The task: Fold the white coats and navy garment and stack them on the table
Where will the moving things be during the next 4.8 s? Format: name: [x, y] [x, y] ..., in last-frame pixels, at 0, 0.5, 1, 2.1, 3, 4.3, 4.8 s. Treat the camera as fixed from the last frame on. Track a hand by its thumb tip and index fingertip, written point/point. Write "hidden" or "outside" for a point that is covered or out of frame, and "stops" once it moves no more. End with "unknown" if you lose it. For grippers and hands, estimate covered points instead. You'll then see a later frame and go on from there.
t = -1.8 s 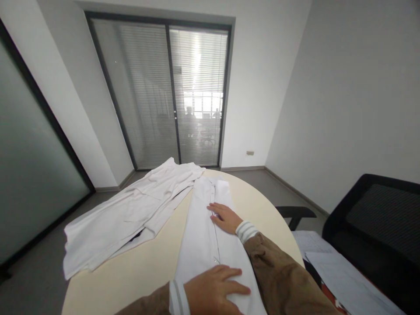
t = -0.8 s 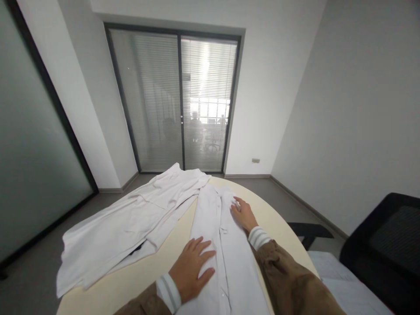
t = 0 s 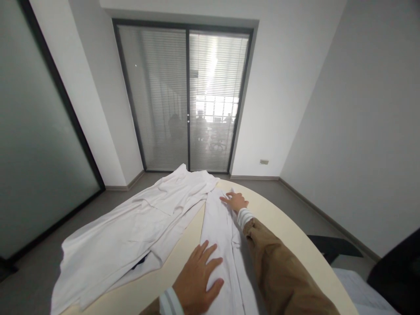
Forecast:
white coat: [226, 254] [229, 258] [238, 283] [230, 290] [231, 282] [227, 285] [226, 290]
left hand: [219, 284]/[224, 262] [222, 297]/[229, 273] [226, 274]/[231, 261] [208, 253]/[206, 230] [207, 248]/[205, 250] [205, 239]/[203, 239] [206, 234]/[205, 230]
right hand: [221, 198]/[228, 196] [224, 198]/[225, 197] [231, 199]/[231, 195] [242, 265]/[238, 249] [244, 232]/[242, 224] [245, 240]/[240, 222] [245, 240]/[240, 225]

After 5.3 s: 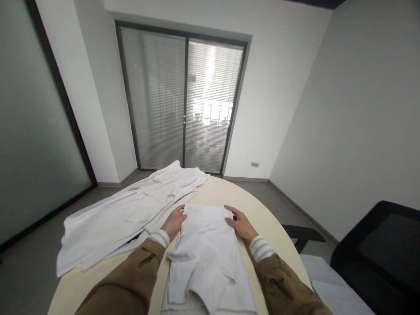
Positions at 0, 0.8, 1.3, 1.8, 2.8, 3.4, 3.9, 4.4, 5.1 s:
white coat: [208, 254] [210, 244] [211, 240] [209, 234] [209, 231] [208, 234] [209, 227] stops
left hand: [191, 216]/[189, 206] [193, 221]/[190, 210] [190, 224]/[189, 218] [188, 220]/[188, 214] [192, 233]/[193, 216] [191, 239]/[194, 227] [190, 226]/[191, 218] [189, 224]/[188, 215] [183, 228]/[185, 223]
right hand: [226, 219]/[224, 207] [226, 220]/[225, 212] [228, 221]/[227, 213] [225, 224]/[226, 209] [225, 239]/[221, 222] [229, 255]/[219, 231] [227, 234]/[226, 224] [228, 227]/[230, 212] [226, 232]/[225, 216]

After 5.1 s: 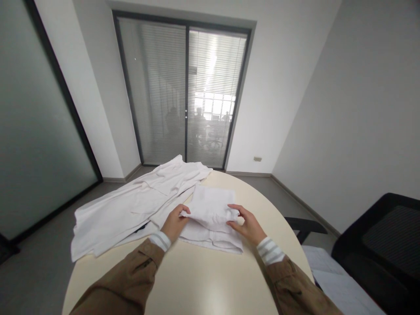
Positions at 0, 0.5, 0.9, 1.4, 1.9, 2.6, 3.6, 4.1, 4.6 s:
left hand: [187, 218]/[189, 214] [190, 222]/[196, 217] [195, 229]/[199, 225] [196, 236]/[198, 235] [202, 242]/[200, 239] [206, 242]/[201, 240] [224, 257]/[232, 247] [222, 251]/[222, 252] [225, 266]/[233, 255]
right hand: [229, 222]/[228, 207] [228, 228]/[224, 220] [226, 240]/[224, 232] [224, 246]/[214, 229] [222, 243]/[218, 239] [219, 252]/[216, 245] [217, 202]/[214, 197] [238, 202]/[234, 197] [240, 200]/[234, 197]

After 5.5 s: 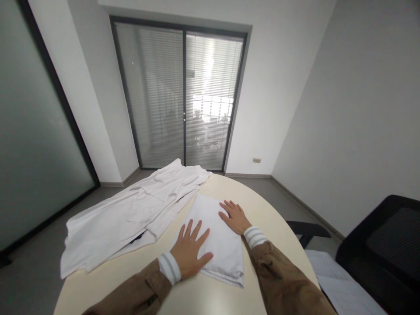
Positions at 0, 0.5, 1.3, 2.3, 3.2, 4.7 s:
white coat: [214, 238] [212, 238] [216, 240] [209, 232] [209, 230] [215, 221]
left hand: [211, 256]/[209, 231] [194, 233]/[199, 228] [197, 214]/[193, 204] [190, 219]/[191, 202] [188, 210]/[188, 208] [197, 225]/[200, 224]
right hand: [220, 213]/[221, 204] [232, 205]/[233, 198] [237, 202]/[238, 196] [230, 221]/[223, 210] [227, 218]/[224, 211] [230, 212]/[228, 205]

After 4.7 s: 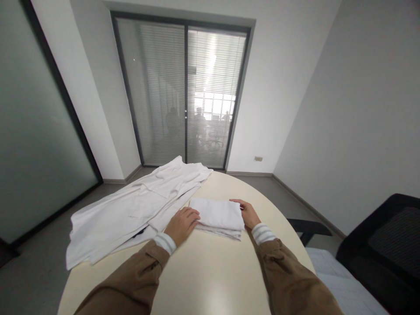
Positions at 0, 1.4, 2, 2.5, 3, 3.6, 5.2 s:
white coat: [215, 217] [211, 219] [209, 218] [208, 219] [209, 219] [237, 201] [249, 193]
white coat: [136, 207] [136, 207] [136, 207] [136, 207] [136, 207] [136, 207] [145, 208]
left hand: [197, 221]/[201, 220] [199, 224]/[202, 212] [200, 214]/[203, 204] [202, 215]/[202, 207] [201, 216]/[203, 207] [204, 228]/[204, 215] [191, 218]/[202, 207]
right hand: [230, 209]/[229, 202] [216, 212]/[212, 201] [205, 221]/[205, 207] [212, 216]/[213, 205] [203, 236]/[204, 213] [227, 203]/[233, 197] [212, 200]/[214, 192]

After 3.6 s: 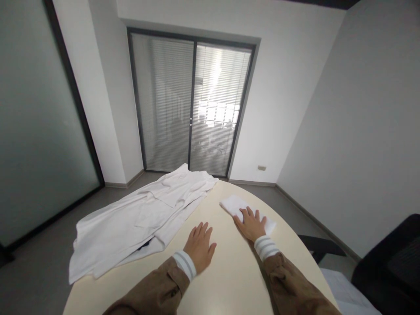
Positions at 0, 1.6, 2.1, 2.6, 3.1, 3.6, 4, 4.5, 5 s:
white coat: [246, 214] [266, 210] stops
white coat: [140, 217] [152, 219] [159, 226] [173, 234] [173, 231] [176, 236] [197, 251] [204, 253] [200, 251]
left hand: [213, 243]/[212, 229] [200, 232]/[211, 220] [188, 243]/[192, 239] [207, 272]/[210, 254] [185, 226]/[187, 227] [181, 217]/[181, 222] [154, 198]/[154, 201] [190, 234]/[187, 224] [208, 283]/[210, 283]
right hand: [235, 216]/[241, 210] [222, 214]/[223, 204] unknown

